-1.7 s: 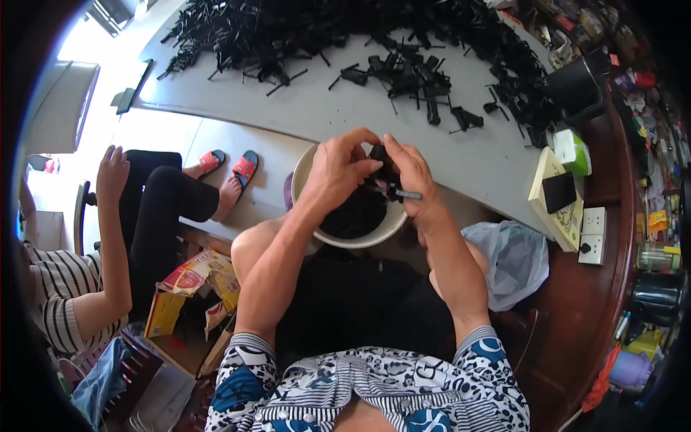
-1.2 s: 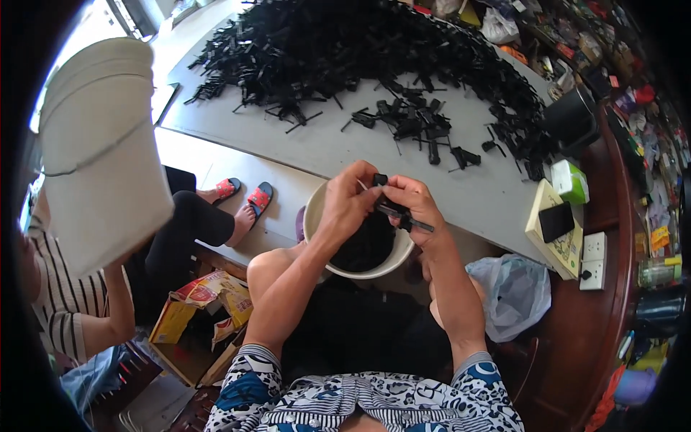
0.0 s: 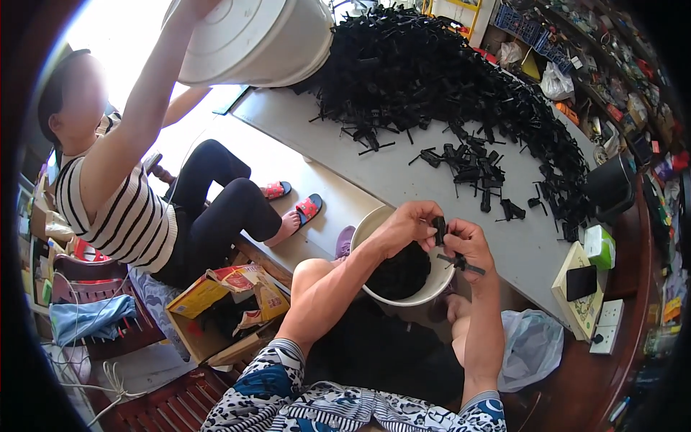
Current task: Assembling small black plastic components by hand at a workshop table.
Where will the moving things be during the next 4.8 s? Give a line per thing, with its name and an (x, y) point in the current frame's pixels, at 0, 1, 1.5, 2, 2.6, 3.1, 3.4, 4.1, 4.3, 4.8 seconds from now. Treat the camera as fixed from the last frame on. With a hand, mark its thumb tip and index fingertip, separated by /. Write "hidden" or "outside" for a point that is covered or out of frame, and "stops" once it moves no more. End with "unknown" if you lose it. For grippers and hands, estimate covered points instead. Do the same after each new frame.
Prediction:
left hand: (437, 231)/(442, 223) (439, 226)/(436, 223) (443, 222)/(445, 219) (442, 229)/(445, 222) (435, 229)/(432, 220) (441, 230)/(436, 218) (436, 247)/(453, 217) (434, 230)/(435, 226) (435, 232)/(435, 230) (437, 224)/(432, 229)
right hand: (443, 234)/(447, 236) (432, 238)/(444, 239) (444, 230)/(453, 228) (454, 238)/(450, 233) (449, 223)/(446, 226) (448, 219)/(441, 223) (463, 215)/(451, 220) (431, 232)/(439, 220) (431, 236)/(442, 229) (431, 236)/(441, 236)

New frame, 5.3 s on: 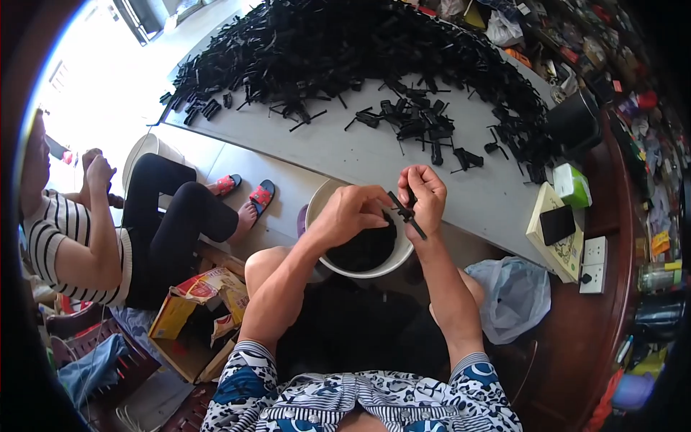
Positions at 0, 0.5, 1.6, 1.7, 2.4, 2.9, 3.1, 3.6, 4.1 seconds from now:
black plastic parts on sprue: (406, 213) (421, 200) (399, 202) (393, 199) (387, 194) (392, 200) (392, 195) (398, 186) (393, 196)
left hand: (382, 222)/(382, 205) (409, 220)/(417, 204) (392, 190)/(394, 191) (390, 192)/(394, 189) (381, 197)/(384, 189) (379, 195)/(376, 185) (385, 188)/(374, 178) (399, 198)/(395, 187) (379, 191)/(374, 196)
right hand: (410, 167)/(405, 174) (441, 166)/(430, 172) (402, 188)/(408, 189) (404, 192)/(412, 193) (387, 195)/(393, 192) (397, 178)/(395, 188) (400, 174)/(394, 185) (410, 173)/(396, 181) (379, 200)/(386, 192)

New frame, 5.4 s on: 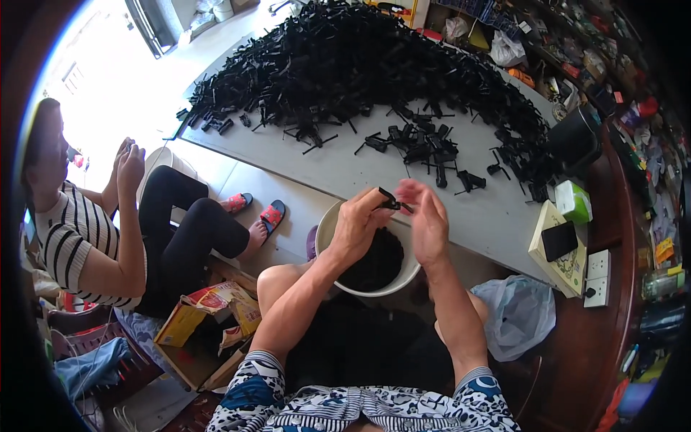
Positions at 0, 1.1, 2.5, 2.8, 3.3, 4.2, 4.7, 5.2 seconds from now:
black plastic parts on sprue: (390, 202) (393, 214) (395, 219) (389, 224) hidden hidden hidden hidden
black plastic parts on sprue: (471, 180) (471, 180) (471, 180) (471, 180) (471, 180) (457, 181) (433, 199) (412, 209)
left hand: (390, 211)/(390, 203) (393, 220)/(389, 214) (395, 213)/(393, 221) (387, 210)/(384, 222) (385, 249)/(378, 240) (406, 241)/(411, 234) (417, 206)/(420, 201) (391, 199)/(399, 196)
right hand: (433, 189)/(406, 183) (399, 202)/(399, 212) (393, 223)/(401, 217) (385, 231)/(397, 224) (448, 174)/(467, 158) (455, 175)/(455, 182) (437, 184)/(432, 183) (417, 195)/(416, 191)

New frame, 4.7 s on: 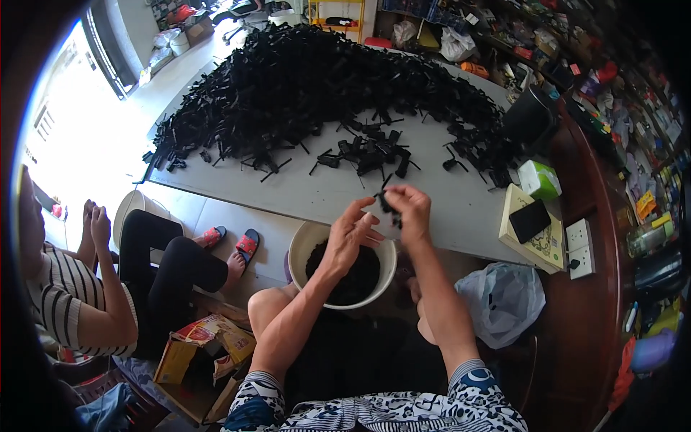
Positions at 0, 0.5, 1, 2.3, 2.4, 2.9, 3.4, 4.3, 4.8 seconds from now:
black plastic parts on sprue: (389, 206) (366, 220) (367, 249) (349, 243) (354, 243) (356, 247) (347, 237) (363, 234) (364, 237)
left hand: (375, 216)/(378, 209) (349, 213)/(356, 208) (366, 238)/(361, 237) (353, 229)/(341, 222) (350, 223)/(339, 218) (356, 230)/(351, 226) (352, 222)/(350, 232) (356, 251)/(356, 239) (370, 242)/(363, 230)
right hand: (392, 191)/(388, 190) (373, 204)/(372, 201) (374, 238)/(380, 233) (361, 213)/(355, 225) (363, 216)/(357, 225) (358, 222)/(352, 226) (351, 236)/(358, 230) (364, 207)/(367, 206) (373, 201)/(366, 207)

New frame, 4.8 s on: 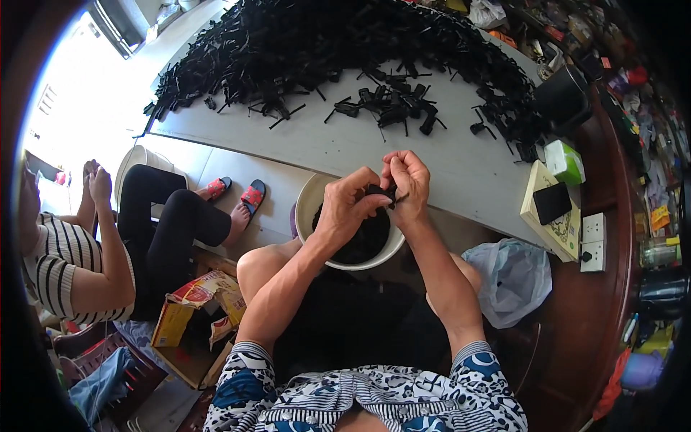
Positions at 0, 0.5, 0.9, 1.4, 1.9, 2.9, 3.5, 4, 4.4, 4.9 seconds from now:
black plastic parts on sprue: (383, 194) (374, 191) (371, 185) (370, 189) (375, 192) (360, 184) (377, 198) hidden hidden hidden
black plastic parts with thin stems: hidden hidden hidden hidden hidden hidden hidden (417, 109) (446, 120) (441, 148)
left hand: (387, 200)/(380, 186) (368, 184)/(369, 179) (364, 188)/(365, 182) (367, 191)/(362, 185) (376, 195)/(370, 184) (366, 187)/(361, 189) (380, 211)/(379, 186) (369, 220)/(368, 202) (371, 220)/(370, 205) (377, 195)/(384, 177)
right hand: (393, 155)/(386, 161) (389, 176)/(392, 181) (371, 176)/(374, 179) (373, 169)/(371, 182) (382, 163)/(369, 176) (374, 171)/(376, 169) (396, 157)/(364, 165) (422, 116)/(423, 89) (446, 125)/(454, 121) (443, 138)/(441, 138)

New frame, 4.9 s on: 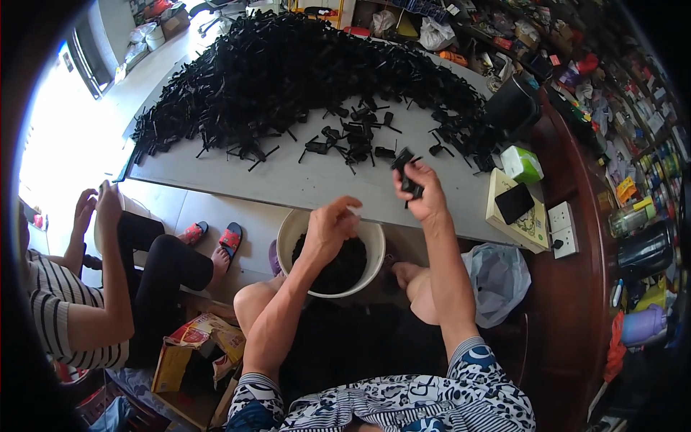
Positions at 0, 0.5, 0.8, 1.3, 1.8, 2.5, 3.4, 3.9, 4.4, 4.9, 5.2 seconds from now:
black plastic parts with thin stems: (406, 173) (378, 207) (354, 218) (350, 220) (352, 221) (361, 224) (329, 221) (344, 220) (360, 220) (368, 224) (357, 218)
left hand: (354, 223)/(359, 206) (324, 193)/(318, 183) (337, 208)/(341, 201) (345, 221)/(344, 214) (340, 217)/(340, 213) (350, 232)/(352, 216) (320, 208)/(320, 216) (326, 229)/(327, 219) (352, 232)/(363, 204) (359, 237)/(372, 225) (335, 213)/(336, 200)
right hand: (407, 164)/(405, 164) (384, 184)/(373, 185) (361, 209)/(361, 205) (348, 226)/(355, 225) (340, 228)/(351, 224) (358, 220)/(355, 218) (327, 225)/(334, 215) (339, 203)/(340, 206) (361, 192)/(350, 207) (372, 188)/(351, 210) (368, 193)/(347, 207)

